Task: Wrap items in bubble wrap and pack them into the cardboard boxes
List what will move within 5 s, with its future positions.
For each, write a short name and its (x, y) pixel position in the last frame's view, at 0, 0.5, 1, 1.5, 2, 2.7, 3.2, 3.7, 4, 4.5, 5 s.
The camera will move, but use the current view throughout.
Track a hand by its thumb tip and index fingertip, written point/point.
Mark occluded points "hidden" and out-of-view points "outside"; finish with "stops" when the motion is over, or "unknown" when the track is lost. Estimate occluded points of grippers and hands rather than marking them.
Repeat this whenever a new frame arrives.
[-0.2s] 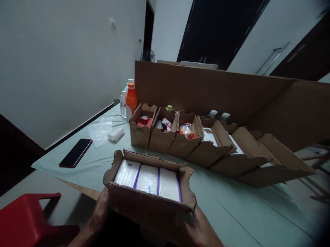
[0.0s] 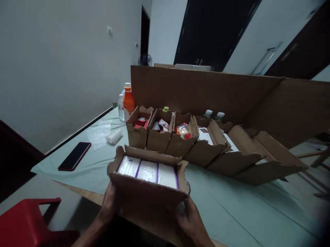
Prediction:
cardboard box with white and purple packs: (148, 185) (177, 163) (175, 162) (175, 162) (175, 162) (175, 162) (175, 162) (174, 160) stops
bubble wrap sheet: (114, 137) (114, 137) (114, 137) (113, 154) (165, 209) (164, 198) (156, 196) (163, 198) (163, 198) (163, 198) (170, 202)
left hand: (114, 181)/(121, 172) (145, 164)/(148, 157) (108, 136)/(107, 131) (110, 139)/(111, 145) (166, 212)/(158, 212) (138, 183)/(138, 166) (135, 191)/(140, 188) (147, 166)/(149, 158) (141, 173)/(142, 162) (130, 185)/(134, 183) (148, 190)/(146, 190)
right hand: (171, 202)/(172, 188) (188, 190)/(189, 184) unknown

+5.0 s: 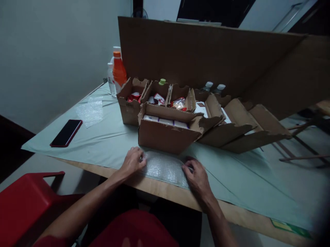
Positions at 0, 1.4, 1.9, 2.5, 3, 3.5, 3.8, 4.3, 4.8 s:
cardboard box with white and purple packs: (167, 130) (167, 130) (167, 130) (167, 130) (170, 135) (172, 136) (162, 148) (93, 130) (108, 108)
bubble wrap sheet: (164, 168) (174, 117) (172, 121) (173, 119) (170, 131) (173, 129) (162, 142) (90, 124) (108, 101)
left hand: (143, 160)/(142, 160) (157, 107)/(145, 119) (157, 118)/(150, 121) (139, 113)/(143, 112) (149, 142)/(141, 125) (148, 142)/(138, 122) (139, 155)/(127, 137) (95, 156)/(70, 147) (115, 130)/(101, 120)
right hand: (184, 165)/(184, 166) (197, 121)/(192, 124) unknown

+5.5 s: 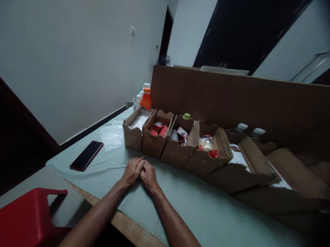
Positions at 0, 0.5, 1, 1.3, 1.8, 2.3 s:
left hand: (142, 161)/(145, 160) (140, 180)/(144, 174) (140, 205)/(142, 192) (141, 204)/(141, 187) stops
right hand: (141, 166)/(136, 166) (132, 203)/(135, 193) (134, 239)/(137, 220) outside/(138, 227) (228, 245)/(228, 223) outside/(229, 231)

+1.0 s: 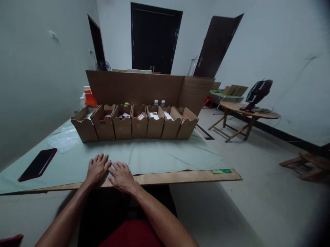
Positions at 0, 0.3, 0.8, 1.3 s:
right hand: (108, 178)/(108, 169) (110, 182)/(109, 172) (157, 153)/(157, 146) (159, 158)/(159, 150)

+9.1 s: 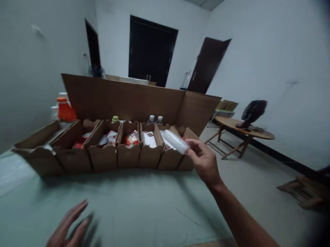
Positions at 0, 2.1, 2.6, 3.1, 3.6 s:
bubble wrap sheet: (175, 142) (96, 210) (97, 211) (84, 211) (90, 213)
bubble wrap sheet: hidden hidden (165, 126) (135, 149) (83, 189)
left hand: (94, 216)/(93, 201) (85, 190)/(84, 181) (78, 205)/(77, 188) (67, 195)/(65, 185) (72, 198)/(67, 185)
right hand: (185, 146)/(183, 141) (163, 129)/(163, 128) (169, 120)/(169, 123) unknown

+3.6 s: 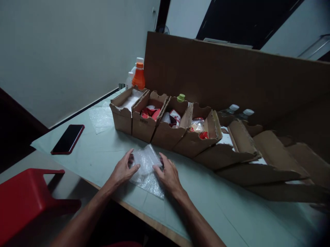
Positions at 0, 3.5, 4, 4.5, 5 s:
bubble wrap sheet: (150, 183) (127, 166) (106, 119) (105, 116) (104, 121)
bubble wrap sheet: (146, 160) (120, 150) (103, 114) (103, 112) (104, 116)
left hand: (140, 164)/(134, 150) (119, 156)/(116, 141) (106, 110)/(93, 104) (112, 115)/(105, 114) (143, 160)/(145, 151)

